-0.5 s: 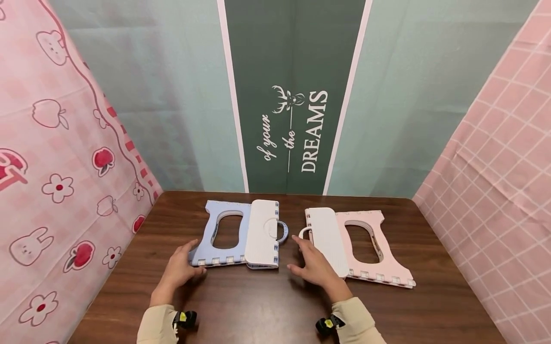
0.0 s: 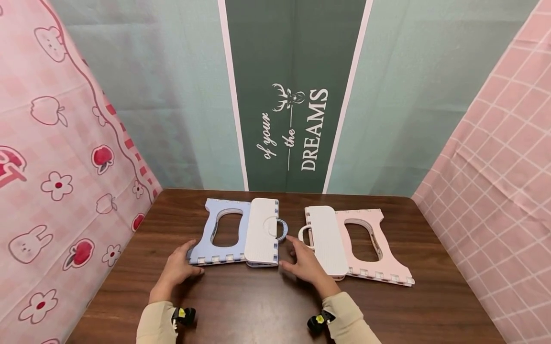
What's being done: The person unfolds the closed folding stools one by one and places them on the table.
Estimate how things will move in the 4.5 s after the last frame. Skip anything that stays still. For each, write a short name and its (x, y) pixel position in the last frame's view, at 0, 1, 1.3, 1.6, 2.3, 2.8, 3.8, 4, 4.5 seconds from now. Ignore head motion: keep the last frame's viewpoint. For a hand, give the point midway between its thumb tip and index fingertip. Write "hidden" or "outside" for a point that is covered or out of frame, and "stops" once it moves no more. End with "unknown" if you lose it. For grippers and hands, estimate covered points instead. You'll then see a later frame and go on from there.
right hand: (288, 253) (279, 259) (278, 261) (278, 261) (275, 258) (279, 254) (277, 251) stops

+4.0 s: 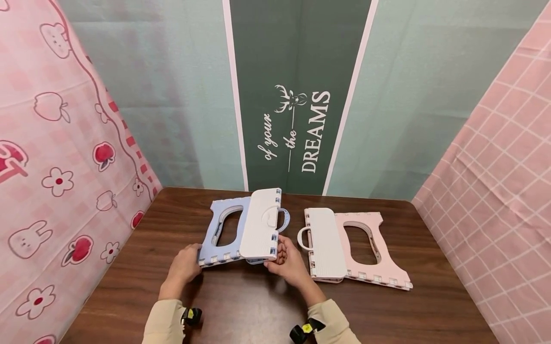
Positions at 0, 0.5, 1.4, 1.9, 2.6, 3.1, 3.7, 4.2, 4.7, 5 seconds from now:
blue and white folding stool: (244, 227) (244, 225) (246, 224) (246, 223) (246, 222) (248, 219) stops
left hand: (201, 260) (202, 262) (207, 262) (211, 262) (214, 262) (218, 264) (222, 264) (227, 265) stops
right hand: (276, 253) (275, 249) (274, 246) (273, 245) (271, 241) (272, 236) (267, 232) (264, 228) (260, 225) (256, 224)

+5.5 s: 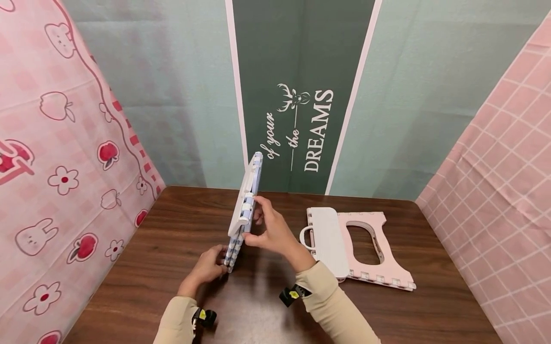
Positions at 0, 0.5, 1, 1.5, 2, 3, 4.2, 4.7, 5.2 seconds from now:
blue and white folding stool: (244, 212) (240, 210) (234, 209) (231, 208) stops
left hand: (231, 262) (230, 264) (230, 266) (229, 266) (227, 266) (227, 265) (224, 250) stops
right hand: (253, 219) (245, 217) (234, 215) (229, 214) (224, 213) (224, 214) (223, 214) (228, 213) (233, 222)

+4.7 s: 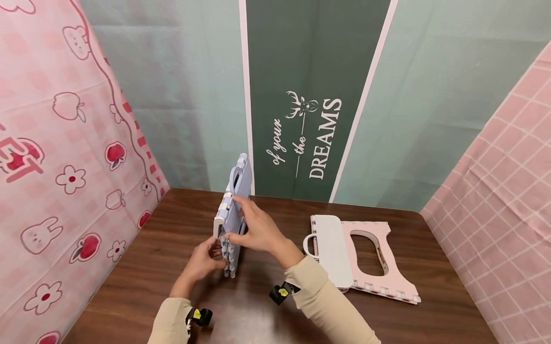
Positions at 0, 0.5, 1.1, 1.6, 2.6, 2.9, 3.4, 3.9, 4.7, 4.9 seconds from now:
right hand: (234, 218) (238, 227) (243, 233) (242, 240) (237, 243) (234, 245) (233, 247) stops

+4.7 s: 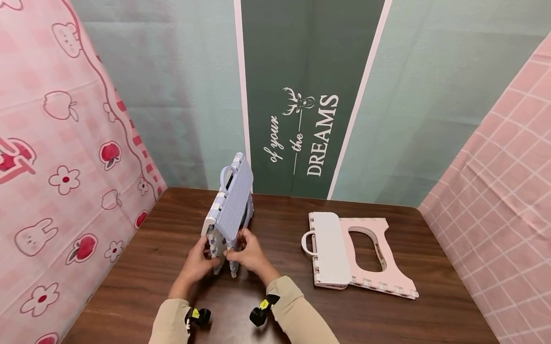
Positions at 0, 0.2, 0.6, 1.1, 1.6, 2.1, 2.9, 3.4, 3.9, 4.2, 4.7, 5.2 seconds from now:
right hand: (233, 249) (233, 249) (235, 248) (242, 247) (247, 246) (251, 247) (256, 248) (259, 250) stops

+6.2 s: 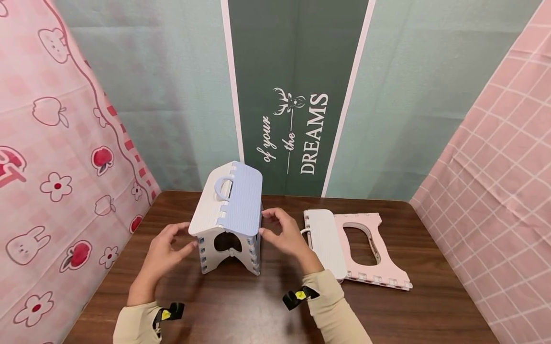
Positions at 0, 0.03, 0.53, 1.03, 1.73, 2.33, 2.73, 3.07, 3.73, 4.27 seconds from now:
left hand: (195, 237) (194, 237) (202, 229) (218, 222) (221, 223) (220, 223) (218, 225) (218, 225) (217, 228) (230, 239)
right hand: (266, 226) (266, 225) (256, 220) (239, 221) (236, 221) (234, 221) (232, 223) (231, 224) (236, 225) (246, 231)

